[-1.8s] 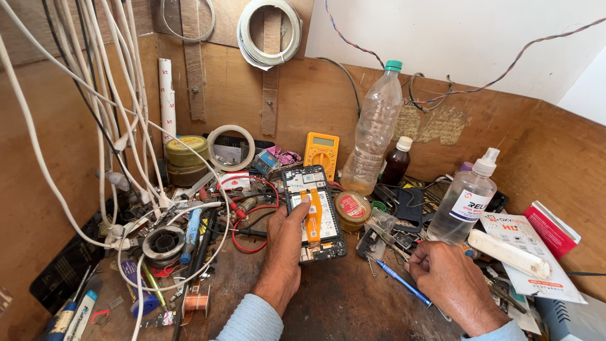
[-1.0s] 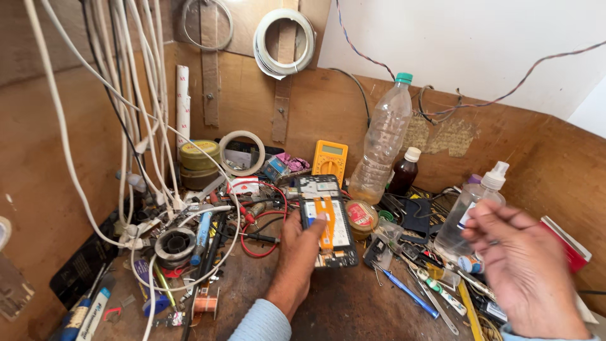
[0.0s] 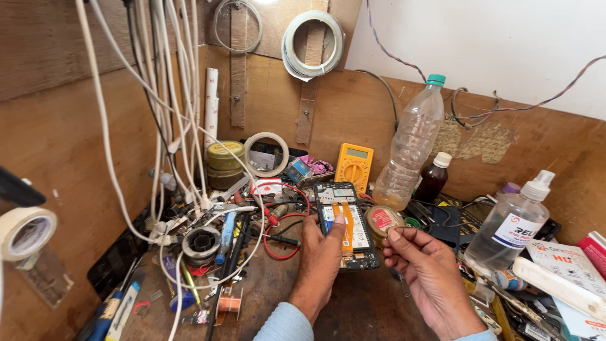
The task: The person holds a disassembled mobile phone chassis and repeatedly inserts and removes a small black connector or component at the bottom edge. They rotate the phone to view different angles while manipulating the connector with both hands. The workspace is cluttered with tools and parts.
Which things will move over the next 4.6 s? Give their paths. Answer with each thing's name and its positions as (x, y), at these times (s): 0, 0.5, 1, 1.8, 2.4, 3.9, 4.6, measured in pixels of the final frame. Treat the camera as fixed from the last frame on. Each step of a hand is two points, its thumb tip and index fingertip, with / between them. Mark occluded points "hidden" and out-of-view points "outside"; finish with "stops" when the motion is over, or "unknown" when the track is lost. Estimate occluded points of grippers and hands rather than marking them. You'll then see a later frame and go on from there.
opened phone chassis with orange flex cable: (345, 224) (340, 211) (359, 219) (356, 219) (355, 219) (355, 217) (352, 212)
thin black connector wire: (390, 230) (388, 233) (379, 232) (377, 229) (374, 230) (370, 244) (365, 243)
left hand: (341, 214)/(334, 210) (351, 229)/(310, 186) (370, 229)/(373, 232) (370, 234)/(368, 240) (371, 233)/(367, 238) (357, 248)/(350, 213) (349, 245)/(347, 209)
right hand: (399, 235)/(391, 233) (395, 239)/(389, 236) (390, 235)/(385, 232) (381, 236)/(378, 233) (381, 236)/(379, 233) (372, 248)/(371, 250) (368, 248)/(371, 249)

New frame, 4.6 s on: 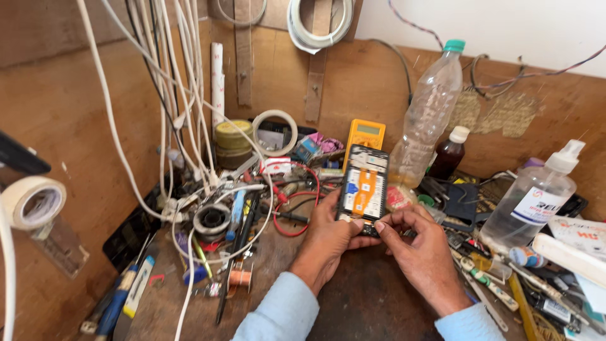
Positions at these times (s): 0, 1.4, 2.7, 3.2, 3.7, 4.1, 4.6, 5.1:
thin black connector wire: (377, 222) (365, 222) stops
right hand: (380, 226)/(383, 228) (363, 227)/(365, 230) stops

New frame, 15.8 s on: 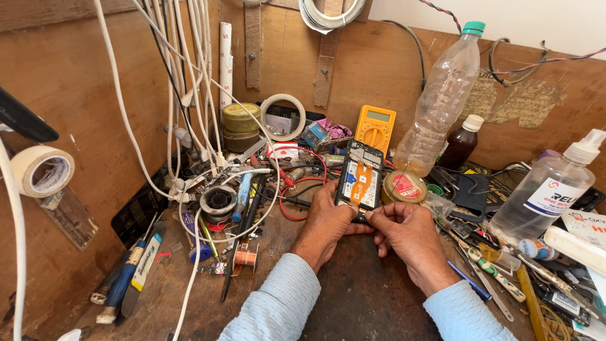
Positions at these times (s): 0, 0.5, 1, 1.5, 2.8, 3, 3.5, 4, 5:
opened phone chassis with orange flex cable: (360, 182) (360, 181) (360, 181) (365, 180) (359, 184) (360, 183) (359, 183) (356, 187) (352, 173)
thin black connector wire: (368, 213) (368, 213) (368, 212) hidden (366, 214) (366, 214) (367, 213) (369, 213) (382, 205)
left hand: (354, 210)/(357, 182) (356, 210)/(359, 182) (365, 210)/(356, 184) (373, 206)/(366, 184) (365, 211)/(357, 188) (363, 208)/(356, 187) (357, 207)/(353, 186) (351, 208)/(348, 186) (347, 189)/(347, 170)
right hand: (370, 213)/(371, 220) (370, 213)/(372, 220) (369, 213)/(371, 220) (379, 212)/(378, 217) (370, 215)/(370, 222) (369, 216)/(369, 223) (370, 214)/(369, 223) (371, 215)/(370, 222) (384, 207)/(383, 212)

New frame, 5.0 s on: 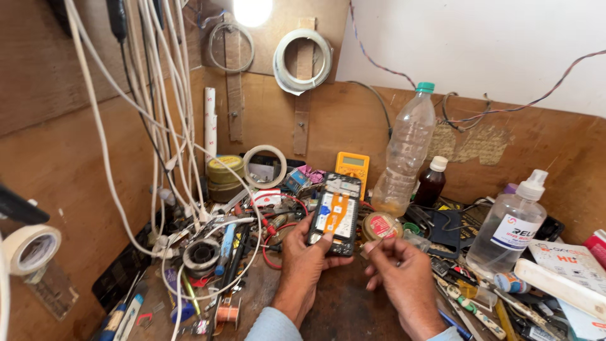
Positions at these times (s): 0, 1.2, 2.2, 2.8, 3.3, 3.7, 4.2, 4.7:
opened phone chassis with orange flex cable: (334, 214) (355, 219) (356, 218) (354, 221) (332, 217) (325, 214) (333, 219) (335, 221)
thin black connector wire: (365, 244) (359, 246) (359, 251) (357, 251) (393, 230) (378, 238) (373, 240) (359, 251)
left hand: (331, 231)/(330, 212) (343, 238)/(338, 222) (345, 240)/(346, 223) (342, 234)/(340, 228) (335, 233)/(335, 223) (334, 233)/(331, 218) (345, 244)/(330, 221) (344, 254)/(334, 221)
right hand: (368, 246)/(368, 251) (364, 250)/(365, 250) (359, 253)/(363, 257) (356, 252)/(360, 257) (397, 231)/(396, 234) (382, 240)/(383, 241) (376, 240)/(376, 241) (360, 252)/(361, 258)

